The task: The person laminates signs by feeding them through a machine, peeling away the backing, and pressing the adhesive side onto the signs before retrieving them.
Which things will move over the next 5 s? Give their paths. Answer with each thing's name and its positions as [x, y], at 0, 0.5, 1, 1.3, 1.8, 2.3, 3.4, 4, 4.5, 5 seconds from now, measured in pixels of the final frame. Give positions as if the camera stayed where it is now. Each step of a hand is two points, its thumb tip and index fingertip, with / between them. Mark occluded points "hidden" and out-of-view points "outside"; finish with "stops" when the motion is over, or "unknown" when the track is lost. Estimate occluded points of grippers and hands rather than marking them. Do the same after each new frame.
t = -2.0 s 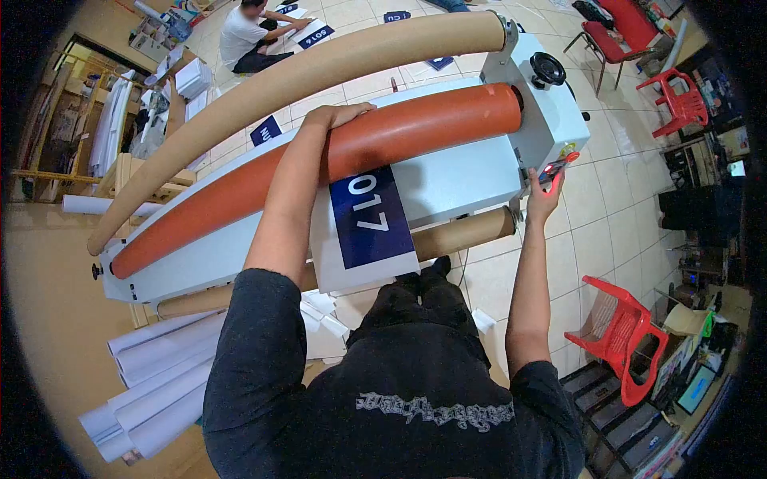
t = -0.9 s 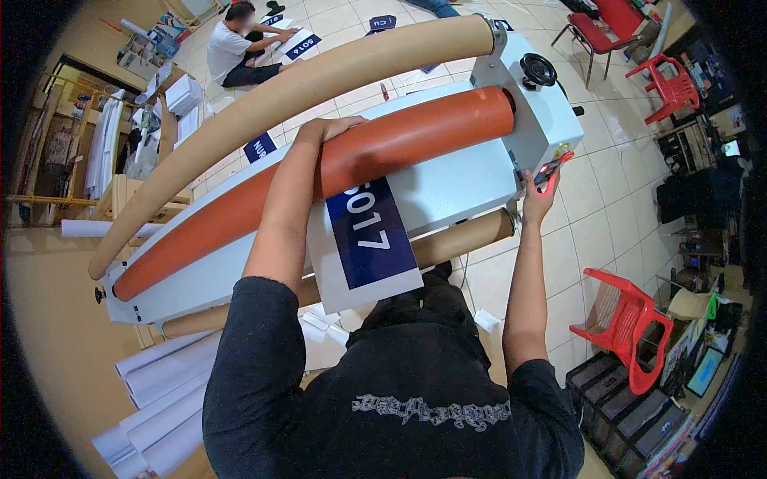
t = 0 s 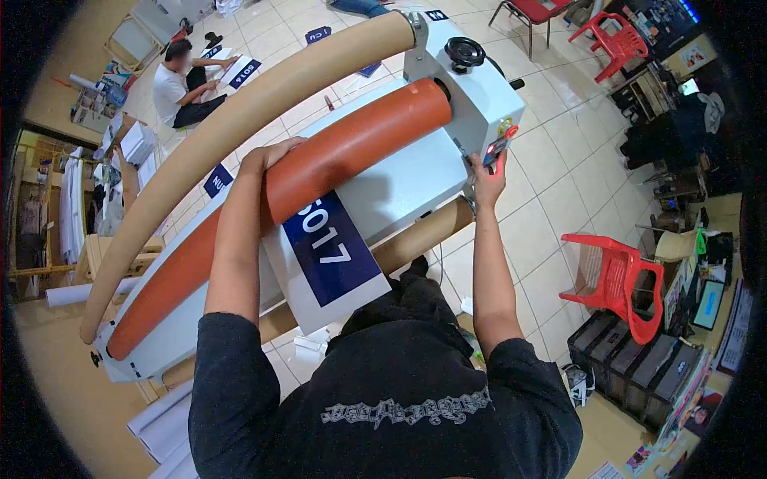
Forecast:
blue and white 5017 sign: [321, 239] [320, 238] [322, 238] [323, 238] [323, 239] hidden [327, 238] [328, 241] [322, 247] [310, 254]
right hand: [473, 155]/[502, 149] [474, 155]/[505, 148] [475, 155]/[506, 143] [475, 154]/[504, 141] [476, 154]/[505, 142] [476, 154]/[505, 143] [477, 154]/[505, 143] [462, 184]/[485, 168] [370, 292]/[366, 256] [363, 270]/[356, 249]

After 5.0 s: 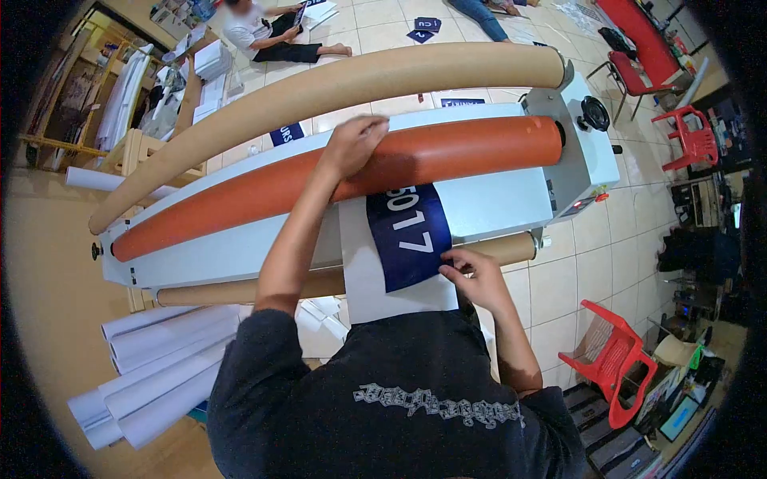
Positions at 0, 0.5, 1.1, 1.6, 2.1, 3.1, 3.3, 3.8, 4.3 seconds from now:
blue and white 5017 sign: [399, 236] [392, 246] [395, 244] [393, 247] [401, 251] [409, 254] [417, 254] [413, 245] [406, 249]
white backing paper: hidden [385, 159] [397, 157] [389, 160] [394, 157] [407, 160] [411, 165] [414, 163] [408, 160]
left hand: [384, 127]/[384, 125] [366, 201]/[366, 179] [388, 157]/[386, 135] [381, 147]/[383, 136] [396, 168]/[386, 141] [396, 181]/[382, 141] [397, 182]/[383, 145] [399, 180]/[387, 142] [397, 175]/[379, 140]
right hand: [446, 270]/[447, 248] [413, 131]/[415, 119] [410, 204]/[409, 201] [406, 169]/[405, 167] [407, 140]/[408, 127] [442, 261]/[451, 244] [443, 264]/[452, 249] [440, 255]/[448, 248] [438, 254]/[445, 251]

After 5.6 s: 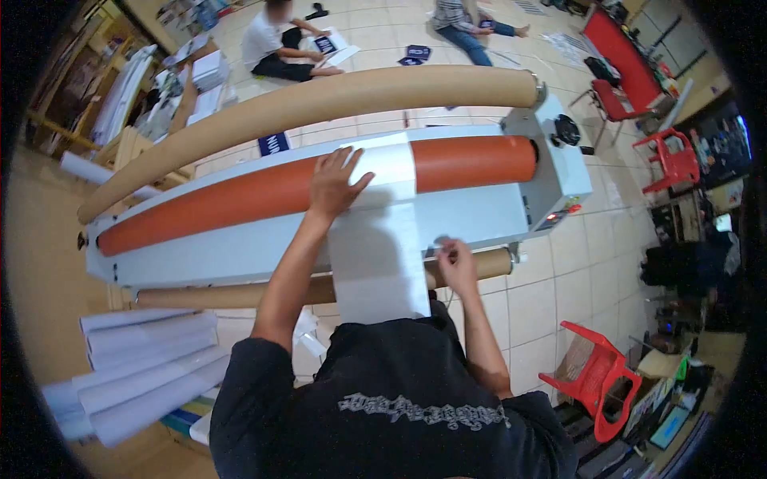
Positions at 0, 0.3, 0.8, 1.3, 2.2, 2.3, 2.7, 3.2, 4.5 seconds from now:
right hand: [445, 247]/[450, 243] [562, 120]/[583, 125] [574, 147]/[560, 114] [576, 151]/[553, 113] [582, 146]/[552, 114] [581, 145]/[551, 114] [581, 151]/[551, 112] [576, 213]/[580, 205] [568, 214]/[568, 208]

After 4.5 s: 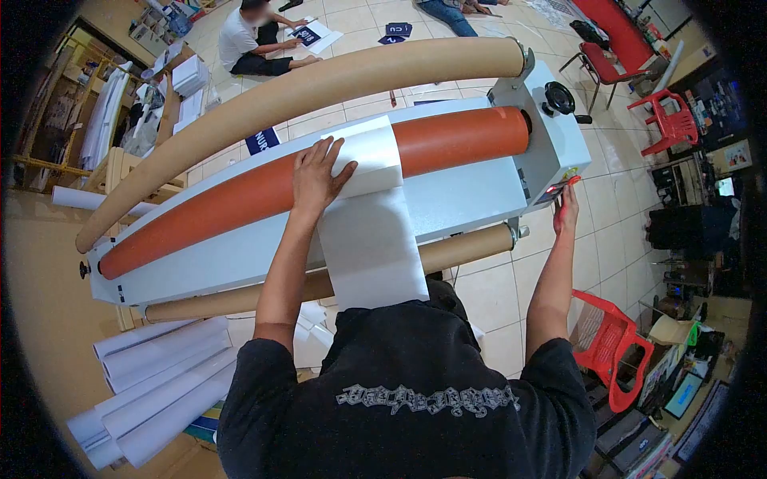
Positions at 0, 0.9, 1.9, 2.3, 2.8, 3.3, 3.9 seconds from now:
left hand: [354, 164]/[340, 141] [349, 149]/[337, 143] [347, 122]/[334, 123] [340, 112]/[332, 107] [339, 105]/[338, 98] [319, 111]/[317, 102] [304, 261]/[304, 261]
right hand: [567, 185]/[568, 178] [567, 185]/[567, 179] [566, 186]/[566, 179] [566, 187]/[568, 182] [426, 145]/[432, 127] [370, 108]/[378, 101] [379, 106]/[383, 102]

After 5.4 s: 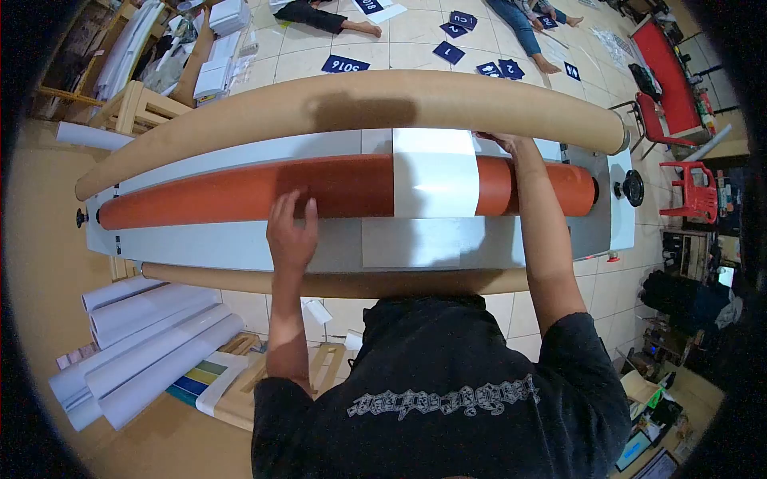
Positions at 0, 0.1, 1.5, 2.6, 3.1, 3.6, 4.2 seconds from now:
blue and white 5017 sign: [410, 235] [410, 235] [414, 153] [398, 143] [394, 125] [394, 109] [389, 109]
white backing paper: [435, 174] [435, 174] [559, 192] hidden hidden hidden hidden
left hand: [314, 202]/[304, 192] [325, 167]/[315, 152] [376, 86]/[372, 72] [402, 92]/[394, 87] [376, 78]/[367, 82] [372, 73]/[370, 80] [372, 70]/[364, 72]
right hand: [475, 104]/[479, 92] [481, 100]/[484, 88] [596, 234]/[593, 225] [447, 364]/[448, 360] [475, 341]/[475, 338] [484, 333]/[483, 330] [485, 331]/[484, 328]

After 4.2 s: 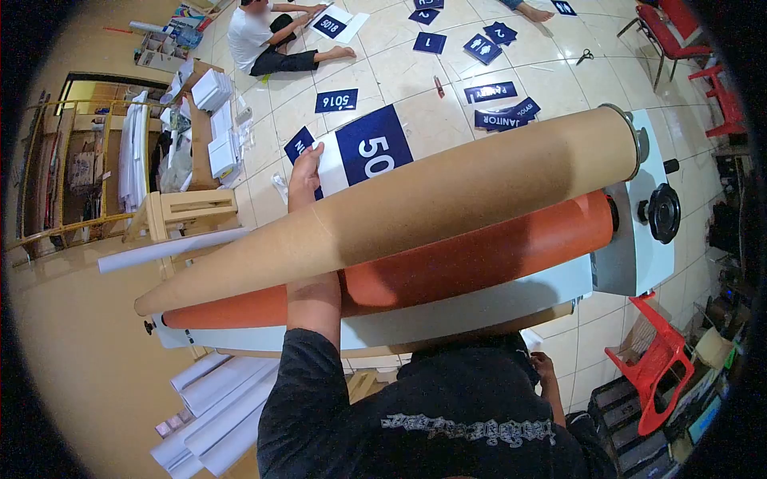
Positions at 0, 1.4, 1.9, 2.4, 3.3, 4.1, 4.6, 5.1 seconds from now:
blue and white 5017 sign: [373, 159] [300, 28] outside [558, 468] [461, 361] [596, 423] [588, 414] [593, 410]
left hand: [324, 145]/[321, 146] [225, 106]/[236, 79] [309, 118]/[319, 104] [384, 341]/[386, 301] [386, 401]/[385, 377] [526, 416]/[532, 393] [533, 422]/[539, 404] [543, 416]/[540, 396]
right hand: [530, 356]/[530, 353] outside outside unknown

